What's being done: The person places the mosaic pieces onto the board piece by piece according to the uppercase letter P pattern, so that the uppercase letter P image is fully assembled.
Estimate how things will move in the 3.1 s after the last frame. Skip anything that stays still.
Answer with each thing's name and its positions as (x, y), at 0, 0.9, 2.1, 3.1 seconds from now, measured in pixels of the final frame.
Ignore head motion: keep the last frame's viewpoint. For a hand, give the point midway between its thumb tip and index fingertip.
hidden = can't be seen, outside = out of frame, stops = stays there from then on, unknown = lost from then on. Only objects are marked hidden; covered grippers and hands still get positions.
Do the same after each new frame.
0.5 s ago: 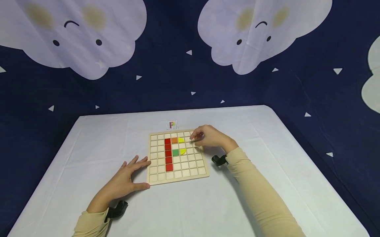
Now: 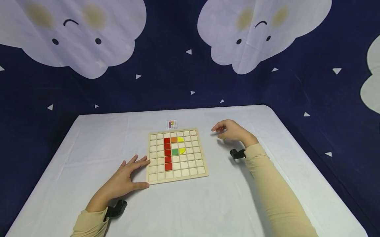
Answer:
yellow mosaic piece: hidden (222, 136) (202, 136) hidden
right hand: (216, 134) (223, 135) (205, 137) unknown

